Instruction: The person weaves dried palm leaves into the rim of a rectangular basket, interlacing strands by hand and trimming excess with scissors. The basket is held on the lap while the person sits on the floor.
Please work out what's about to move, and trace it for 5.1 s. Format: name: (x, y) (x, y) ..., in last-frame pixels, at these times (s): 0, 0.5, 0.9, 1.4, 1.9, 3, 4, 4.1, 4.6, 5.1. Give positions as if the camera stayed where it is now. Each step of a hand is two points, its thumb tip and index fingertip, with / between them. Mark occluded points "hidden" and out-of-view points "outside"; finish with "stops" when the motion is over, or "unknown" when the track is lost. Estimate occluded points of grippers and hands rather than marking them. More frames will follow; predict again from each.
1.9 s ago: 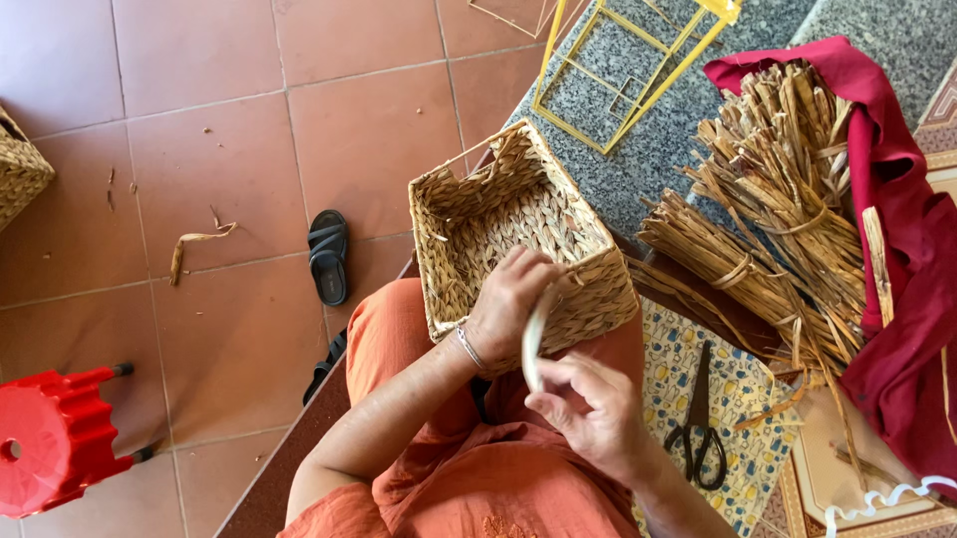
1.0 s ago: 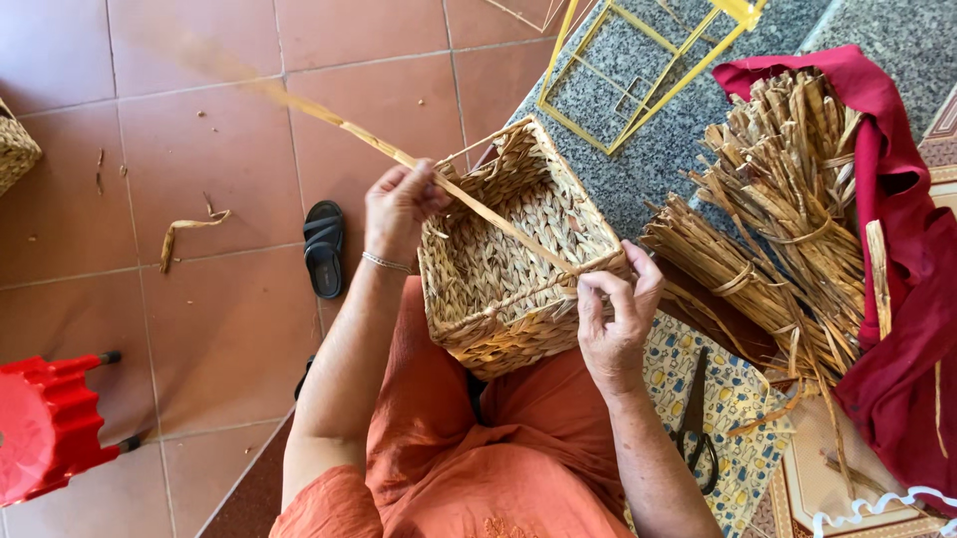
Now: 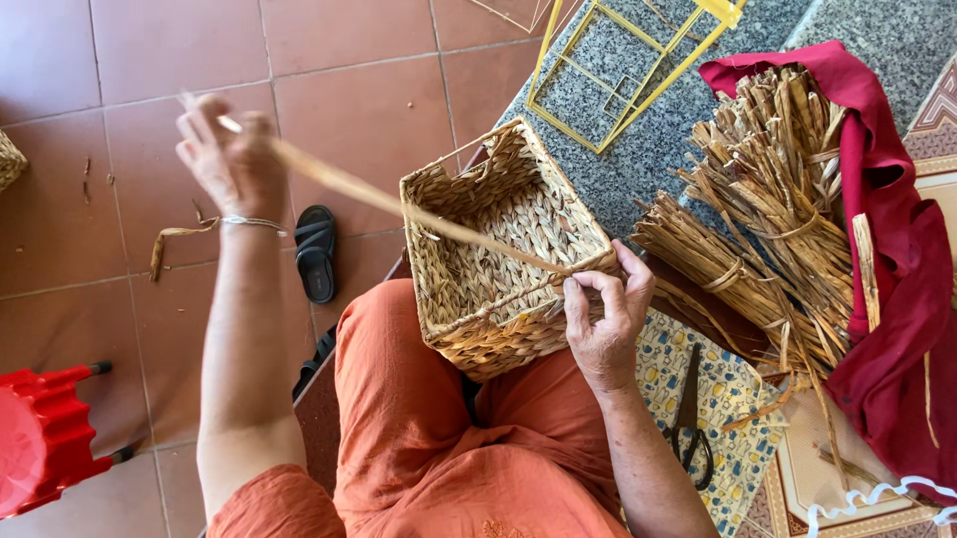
long dried palm leaf strand: (389, 203) (456, 221) (446, 230) (464, 277) (424, 251) (423, 255) (611, 304) (647, 288) (534, 194) (484, 171)
left hand: (265, 132)/(260, 133) (471, 205)/(481, 225) (525, 249)/(534, 245) (420, 276)/(403, 176) (539, 260)/(531, 259) (515, 283)/(524, 277) (546, 291)/(547, 276) (547, 291)/(546, 276) (541, 296)/(557, 268) (555, 275)/(551, 270)
right hand: (568, 280)/(580, 277) (564, 286)/(583, 285) (570, 291)/(585, 286) (564, 286)/(578, 280) (558, 289)/(576, 280) (531, 309)/(524, 308) (695, 273)/(687, 317) (687, 252)/(681, 284) (505, 129)/(530, 136) (615, 252)/(612, 260)

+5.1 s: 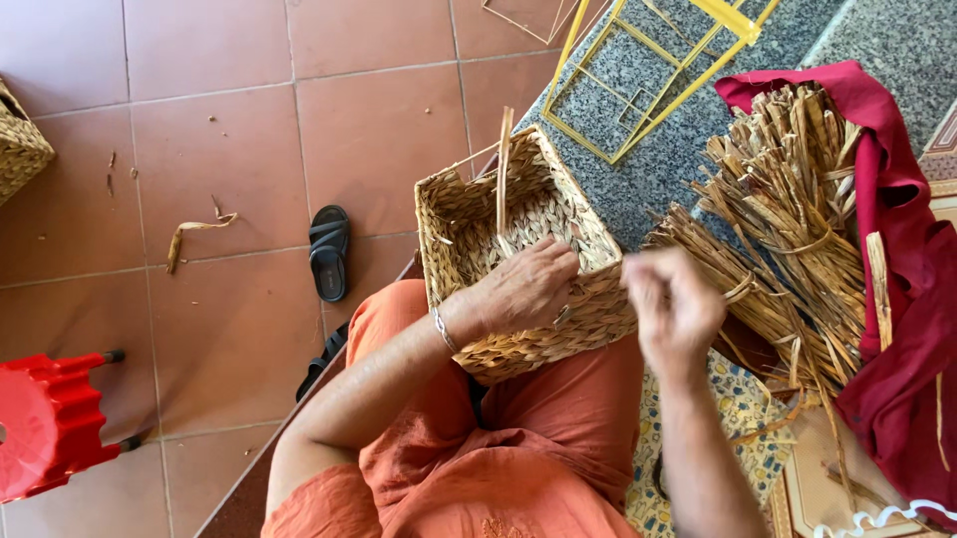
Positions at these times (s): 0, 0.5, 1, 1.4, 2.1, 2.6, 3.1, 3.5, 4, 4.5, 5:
long dried palm leaf strand: (502, 179) (500, 214) (499, 249) (573, 358) (709, 373) (730, 454) (646, 432) (607, 438) (579, 438) (604, 442) (599, 442)
left hand: (568, 282)/(564, 277) (563, 280)/(561, 278) (552, 300)/(569, 275) (548, 299)/(567, 277) (574, 276)/(578, 269) (581, 282)/(578, 274) (578, 281)/(582, 272) (579, 279)/(583, 273) (573, 273)/(580, 271) (571, 273)/(589, 268) (574, 272)/(589, 264)
right hand: (628, 260)/(625, 268) (541, 329)/(535, 327) (577, 331)/(566, 355) (594, 322)/(588, 355) (814, 439)/(823, 414) (826, 421)/(832, 389) (596, 300)/(606, 292) (596, 280)/(602, 278) (593, 288)/(591, 278) (588, 281)/(596, 276) (595, 273)/(602, 277)

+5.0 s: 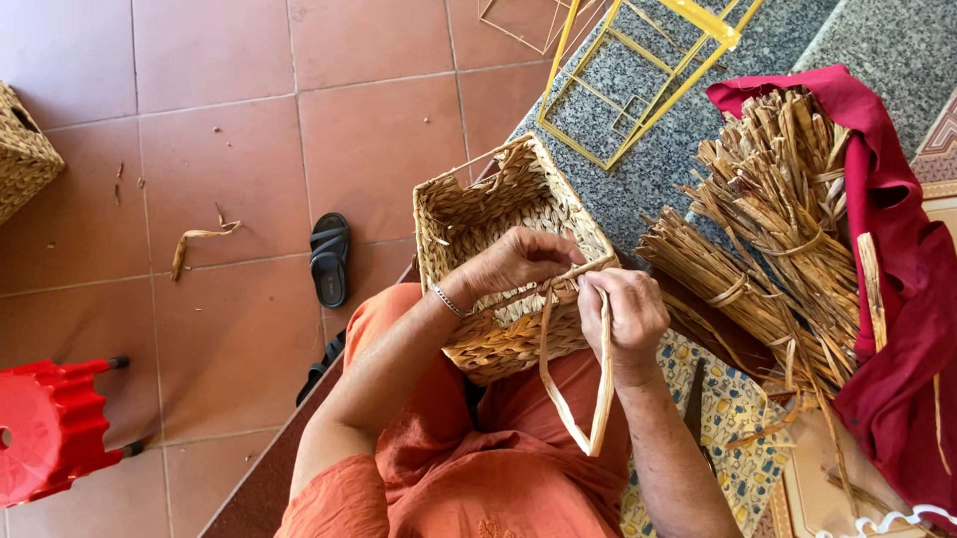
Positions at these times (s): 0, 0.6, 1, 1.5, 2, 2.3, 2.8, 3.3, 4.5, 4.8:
long dried palm leaf strand: (592, 441) (611, 437) (600, 356) (507, 235) (523, 184) (530, 169) (548, 175) (569, 163) (477, 247) (586, 271)
left hand: (567, 273)/(582, 266) (575, 269)/(579, 270) (528, 210)/(530, 216) (436, 196)/(444, 194) (537, 208)/(541, 212) (540, 187)/(545, 200) (584, 247)/(579, 252) (581, 226)/(576, 216) (571, 262)/(576, 254) (577, 269)/(585, 266)
right hand: (587, 274)/(594, 277) (577, 287)/(588, 277) (578, 293)/(604, 274) (571, 290)/(601, 278) (561, 298)/(586, 284) (559, 298)/(594, 278) (563, 294)/(601, 277) (606, 282)/(620, 267) (593, 277)/(614, 263) (593, 280)/(614, 264)

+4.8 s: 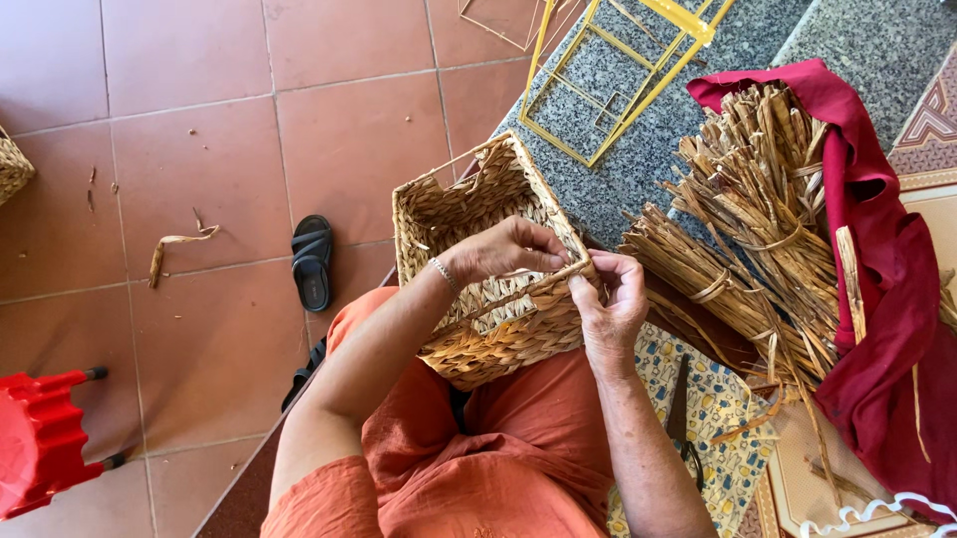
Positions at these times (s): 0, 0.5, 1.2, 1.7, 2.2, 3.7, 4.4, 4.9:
rectangular woven basket: (492, 259) (489, 262) (495, 255) (490, 260) (476, 250) (465, 268) (467, 257) (460, 255)
long dried palm leaf strand: (568, 269) (575, 276) (625, 316) (756, 367) hidden (553, 351) (510, 296) (471, 273)
left hand: (559, 267)/(567, 264) (557, 269)/(566, 270) (566, 283)/(551, 217) (559, 288)/(540, 286) (511, 335)/(510, 314) (515, 319)/(520, 312) (410, 282)/(399, 284) (399, 249)/(386, 244)
right hand: (575, 278)/(596, 262) (576, 278)/(590, 267) (689, 363)/(682, 368) (909, 533)/(899, 529) unknown

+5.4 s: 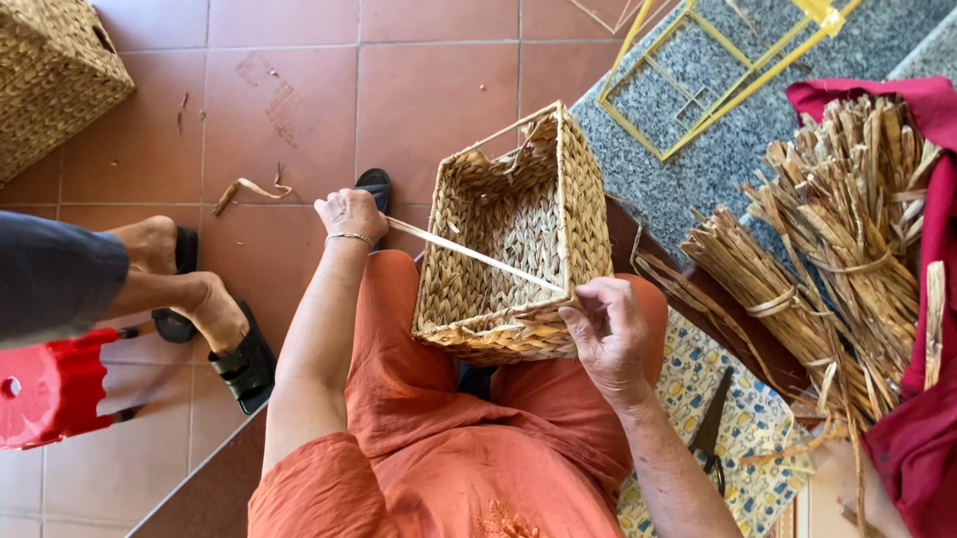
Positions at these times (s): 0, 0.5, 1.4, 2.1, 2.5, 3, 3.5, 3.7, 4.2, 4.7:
rectangular woven basket: (514, 239) (513, 240) (510, 241) (523, 237) (533, 245) (536, 243) (532, 240) (533, 238) (532, 240) (537, 246)
long dried palm leaf strand: (471, 253) (453, 252) (482, 258) (501, 211) stops
black-handled scissors: (706, 436) (706, 436) (706, 436) (706, 436) (674, 429) (695, 439) (672, 420) (603, 377) (571, 342) (548, 326)
left hand: (375, 217)/(365, 209) (546, 287)/(553, 273) (427, 260)/(418, 243) (467, 275)/(462, 274) (483, 261)/(477, 260) (524, 291)/(529, 275) (544, 290)/(552, 274) (542, 294)/(549, 273) (542, 296)/(549, 283) (548, 275)/(560, 266)
right hand: (563, 313)/(584, 294) (558, 317)/(586, 289) (672, 337)/(674, 328) (678, 377)/(680, 370) (695, 431)/(722, 429) (687, 469)/(725, 464) (684, 454)/(714, 415) (651, 434)/(666, 387) (648, 417)/(648, 366) (647, 414)/(643, 362)

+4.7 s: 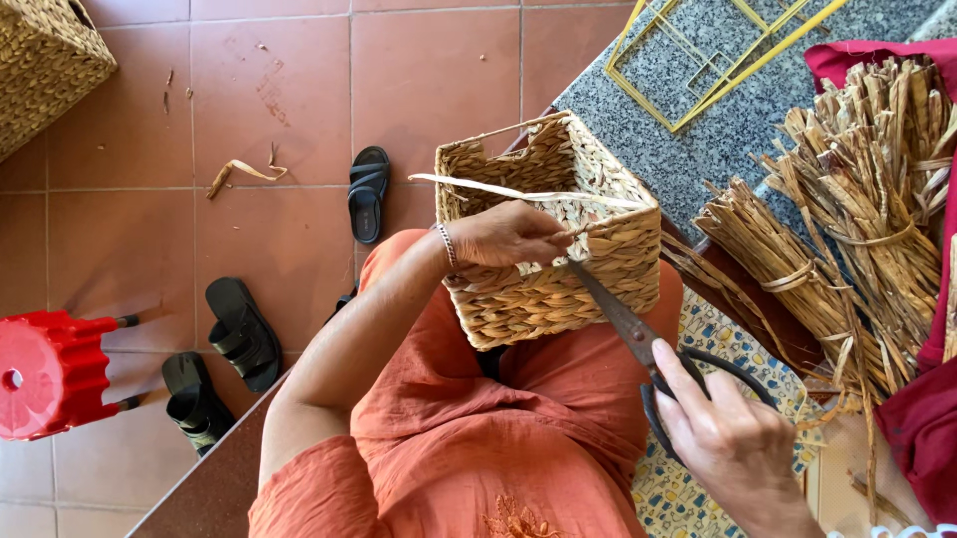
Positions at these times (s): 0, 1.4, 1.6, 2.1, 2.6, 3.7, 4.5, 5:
rectangular woven basket: (547, 229) (541, 230) (546, 228) (541, 228) (538, 230) (528, 230) (524, 220) (524, 220)
long dried palm leaf strand: (526, 194) (526, 194) (526, 194) (526, 194) (526, 194) (526, 194) (473, 121) (478, 128)
black-handled scissors: (652, 353) (662, 370) (662, 369) (661, 371) (658, 364) (746, 352) (677, 196) (670, 217)
left hand: (559, 259)/(571, 249) (544, 279)/(585, 264) (551, 282)/(583, 267) (564, 284)/(577, 265) (558, 282)/(580, 262) (579, 174)/(589, 194) (573, 162)/(583, 164) (568, 158)/(579, 160)
right hand: (662, 399)/(659, 348) (675, 419)/(679, 371) (677, 418)/(676, 369) (679, 425)/(678, 373) (667, 407)/(669, 362) (732, 403)/(764, 325) (709, 264)/(714, 175) (714, 264)/(710, 188)

